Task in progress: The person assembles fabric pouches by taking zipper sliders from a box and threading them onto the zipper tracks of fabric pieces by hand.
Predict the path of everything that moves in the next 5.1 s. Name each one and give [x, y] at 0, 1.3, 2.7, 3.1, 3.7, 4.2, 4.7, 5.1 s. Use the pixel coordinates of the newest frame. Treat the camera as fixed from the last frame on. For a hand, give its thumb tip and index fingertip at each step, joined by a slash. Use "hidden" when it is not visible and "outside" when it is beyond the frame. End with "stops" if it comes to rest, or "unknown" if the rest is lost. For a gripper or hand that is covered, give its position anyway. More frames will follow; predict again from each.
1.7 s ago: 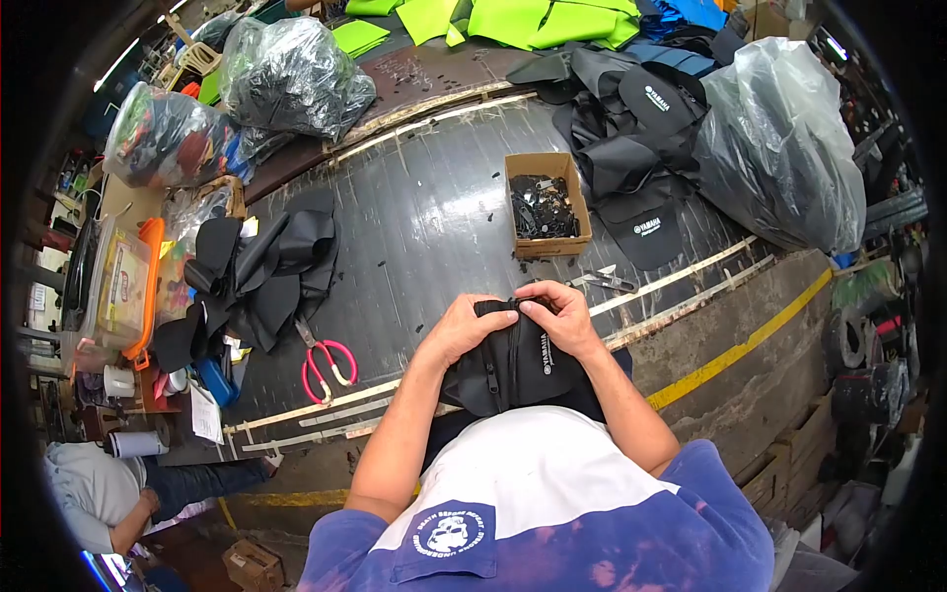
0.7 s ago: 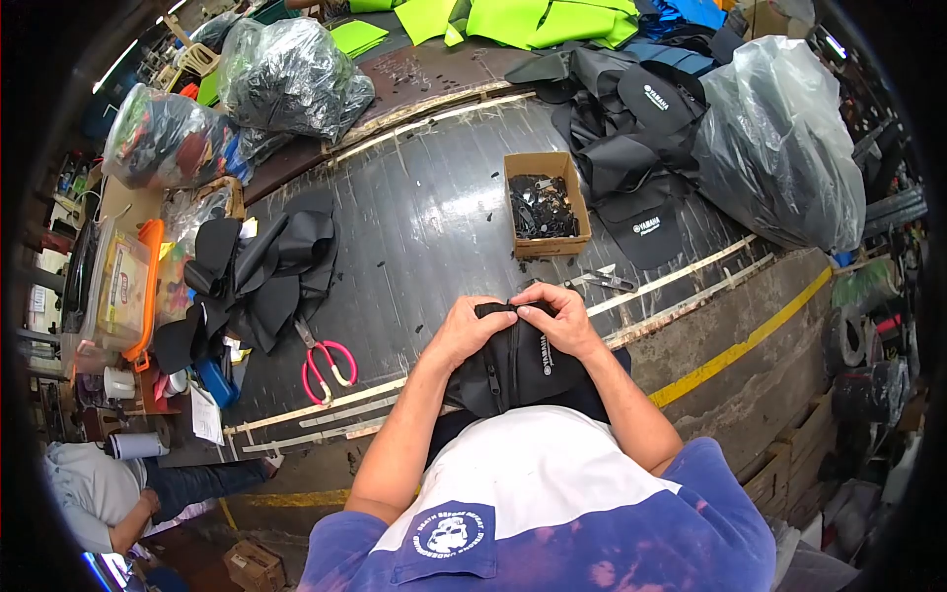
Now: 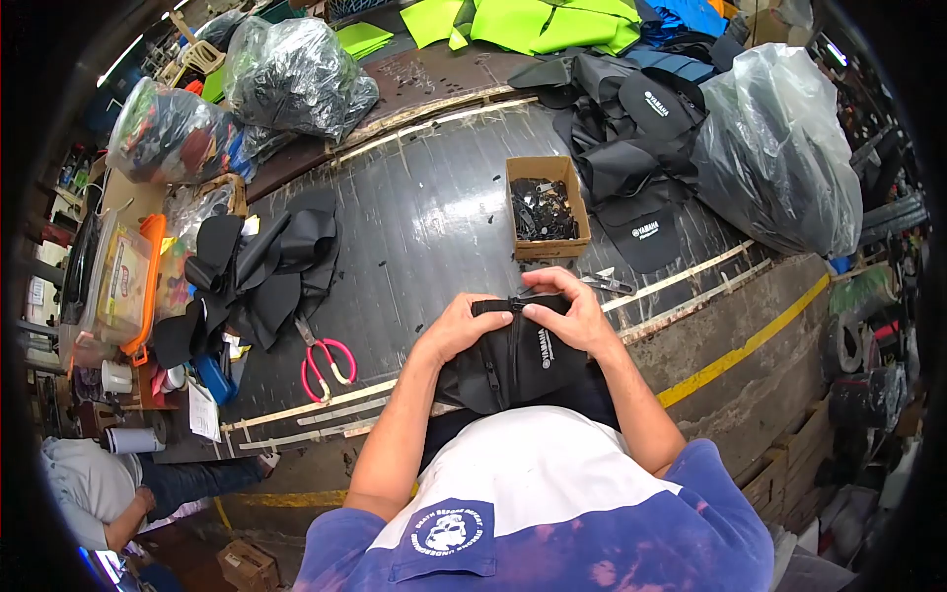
black Yamaha zippered fabric piece: [515, 360] [511, 364] [627, 195] [626, 185] stops
black Yamaha zippered fabric piece: [303, 238] [303, 238] [303, 238] [303, 238] [414, 226] [505, 287] [522, 292] [495, 305]
left hand: [508, 317]/[509, 320] [506, 303]/[507, 315] [478, 332]/[473, 314] [347, 281]/[341, 273] [372, 241]/[361, 219] [429, 278]/[427, 265] [482, 295]/[475, 305] [454, 289]/[458, 305]
right hand: [527, 311]/[527, 289] [527, 335]/[527, 329] [600, 171]/[608, 147] [614, 210]/[616, 192] [571, 285]/[567, 265] [542, 312]/[531, 292] [544, 318]/[536, 303] [580, 265]/[584, 237]

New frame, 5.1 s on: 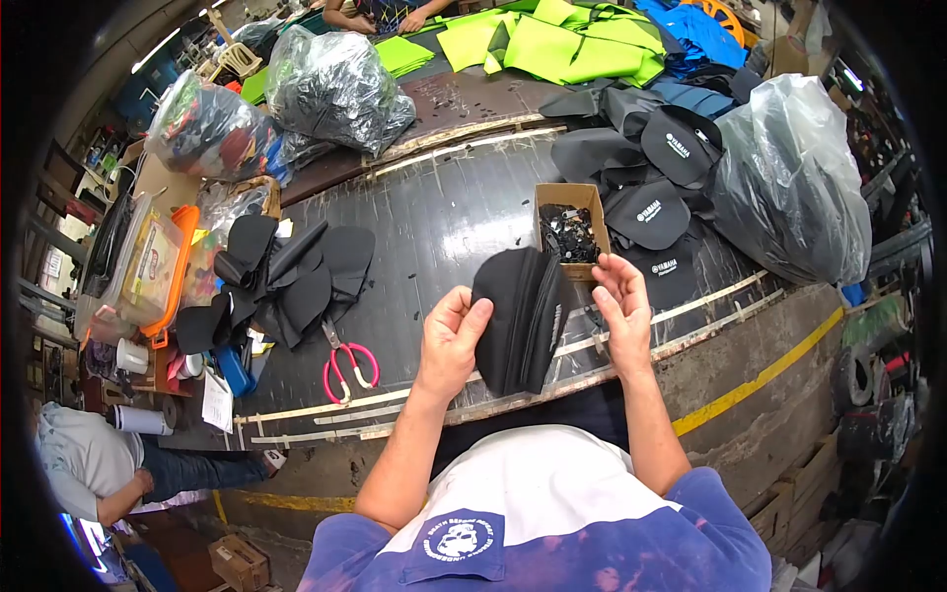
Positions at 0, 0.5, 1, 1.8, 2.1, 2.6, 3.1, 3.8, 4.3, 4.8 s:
black Yamaha zippered fabric piece: [521, 318] [521, 348] [546, 371] [538, 374] [546, 374] [549, 373] [539, 369] [535, 371] [535, 373] [543, 375]
left hand: [486, 299]/[487, 315] [498, 311]/[507, 320] [536, 351]/[532, 308] [532, 328]/[525, 316] [540, 339]/[525, 319] [539, 338]/[534, 322] [505, 310]/[505, 305] [516, 315]/[517, 311] [523, 320]/[521, 311] [524, 336]/[515, 331]
right hand: [601, 286]/[606, 260] [546, 310]/[539, 289] [544, 319]/[551, 319] [544, 317]/[550, 315] [538, 322]/[551, 315] [545, 319]/[554, 313] [540, 336]/[550, 322] [528, 314]/[530, 308] [531, 312]/[531, 313] [606, 299]/[605, 293]

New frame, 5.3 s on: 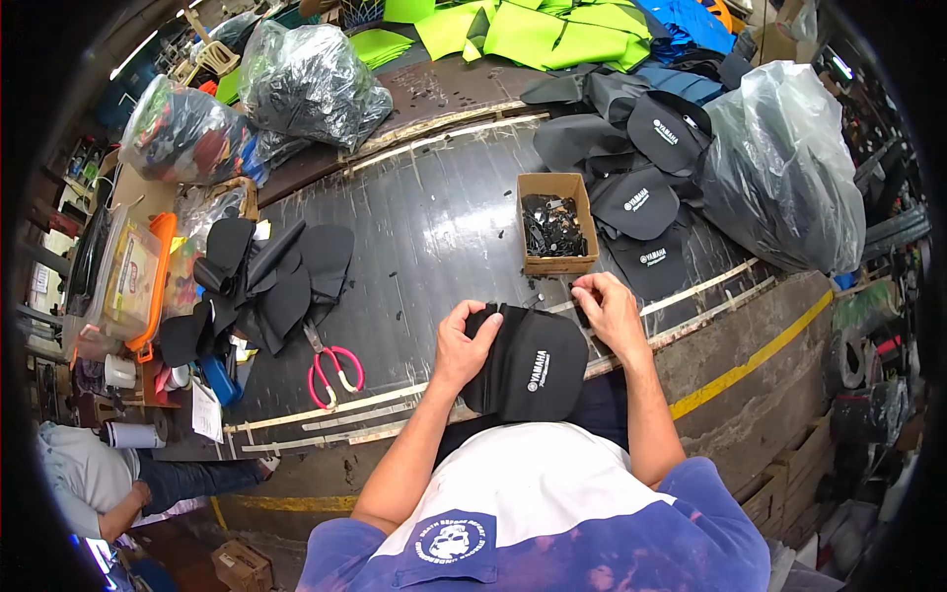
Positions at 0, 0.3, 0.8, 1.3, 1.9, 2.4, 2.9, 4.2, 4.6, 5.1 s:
small black zipper slider: [574, 287] [545, 275] [505, 292] [503, 302] [498, 305] [501, 302] [501, 304] [510, 299] stops
right hand: [578, 293]/[581, 286] [557, 265]/[549, 266] [513, 287]/[503, 287] [514, 302]/[504, 299] [505, 309]/[500, 293] [508, 308]/[506, 299] [511, 308]/[508, 299] [518, 302]/[514, 295] stops

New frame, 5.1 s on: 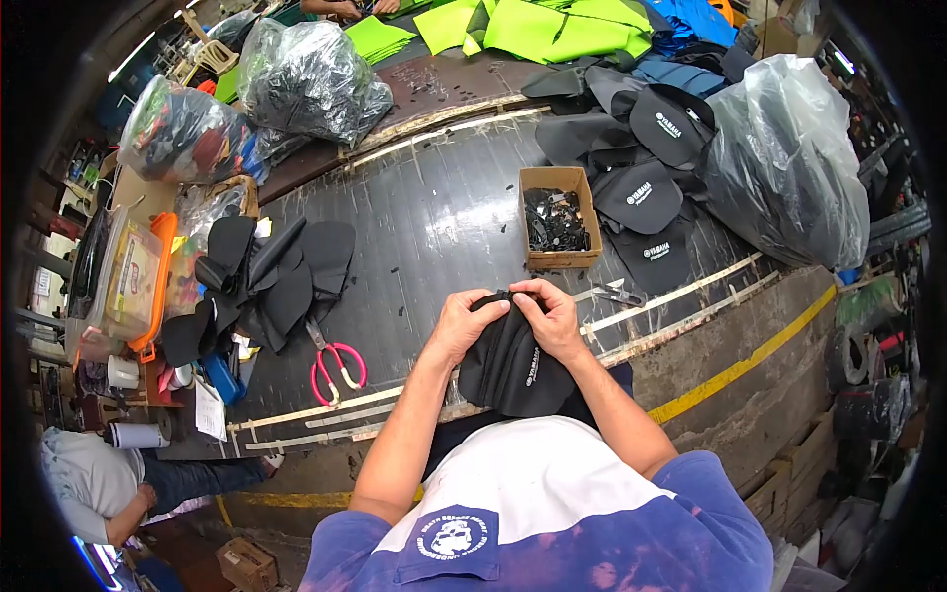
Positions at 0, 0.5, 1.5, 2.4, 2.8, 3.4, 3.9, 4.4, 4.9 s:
small black zipper slider: [511, 295] [510, 296] hidden [507, 296] [505, 298] [506, 299] [503, 297] [506, 305] [501, 324]
left hand: [506, 305]/[506, 306] [505, 303]/[505, 307] [504, 305]/[503, 308] [503, 305]/[503, 305] [502, 305]/[502, 306] [501, 312]/[500, 311] [492, 302]/[501, 305] [488, 299]/[502, 305] [493, 292]/[503, 301]

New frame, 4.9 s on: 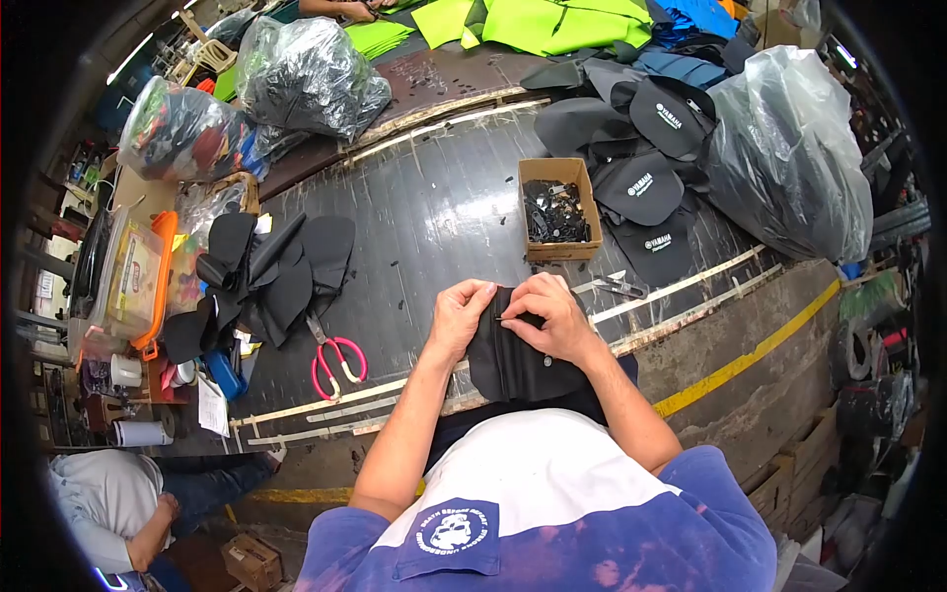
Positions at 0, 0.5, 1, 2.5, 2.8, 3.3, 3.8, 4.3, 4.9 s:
small black zipper slider: [500, 317] [502, 319] [499, 320] [513, 291] [515, 289] [518, 286] stops
left hand: [492, 285]/[502, 293] [490, 301]/[498, 293] [496, 310]/[496, 288] [516, 308]/[511, 302] [515, 298]/[512, 298] stops
right hand: [513, 320]/[515, 311] [513, 324]/[517, 317] [506, 318]/[512, 291] [520, 294]/[522, 285] [524, 292]/[522, 282] stops

